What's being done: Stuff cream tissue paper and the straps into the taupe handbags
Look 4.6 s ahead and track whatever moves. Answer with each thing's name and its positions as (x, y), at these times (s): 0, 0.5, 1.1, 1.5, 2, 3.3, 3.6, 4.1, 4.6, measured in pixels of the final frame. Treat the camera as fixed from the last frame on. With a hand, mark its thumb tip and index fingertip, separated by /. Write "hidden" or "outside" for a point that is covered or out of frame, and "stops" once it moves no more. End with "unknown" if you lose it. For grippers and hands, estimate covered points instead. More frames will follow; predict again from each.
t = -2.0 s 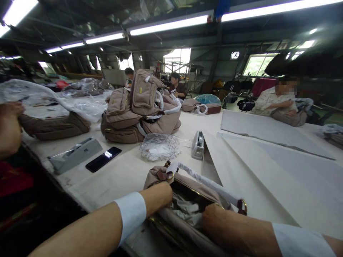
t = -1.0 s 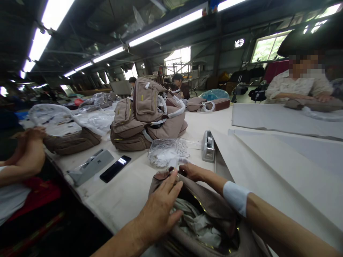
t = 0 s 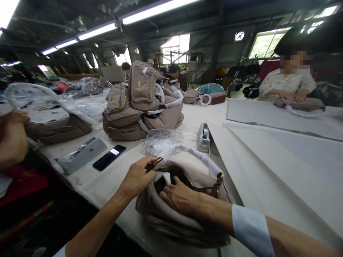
open taupe handbag: (183, 201) (185, 195) (169, 178) (177, 176) stops
cream tissue paper sheet: (252, 178) (252, 178) (303, 224) (295, 222) (291, 231) (275, 213) (270, 214) (267, 211) (268, 211)
coiled dark brown strap: (163, 184) (175, 185) (163, 169) stops
left hand: (153, 170)/(160, 160) (176, 215)/(174, 182) (171, 186)/(180, 174) (211, 225)/(217, 216) (249, 213)/(246, 219) (238, 195)/(236, 202) (241, 226)/(237, 232) (244, 231)/(244, 237) (233, 224)/(233, 230)
right hand: (165, 202)/(164, 202) (228, 170)/(224, 166) (305, 217)/(300, 204) (258, 225)/(262, 234) (305, 210)/(298, 206) unknown

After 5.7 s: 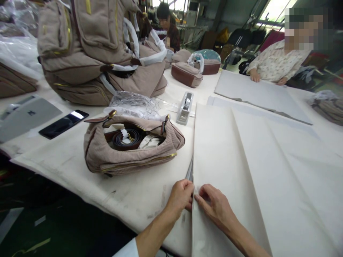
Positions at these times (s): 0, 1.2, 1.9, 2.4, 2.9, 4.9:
cream tissue paper sheet: (224, 175) (229, 179) (228, 179) (229, 180) (228, 178) (256, 164)
left hand: (195, 187)/(194, 190) (200, 186)/(199, 189) (203, 183)/(202, 186) (202, 185)/(201, 191) (193, 181)/(196, 185) (278, 180)/(264, 173)
right hand: (196, 194)/(201, 198) (206, 189)/(208, 198) (206, 191)/(208, 198) (206, 183)/(211, 192) (209, 175)/(211, 184) (268, 178)/(257, 171)

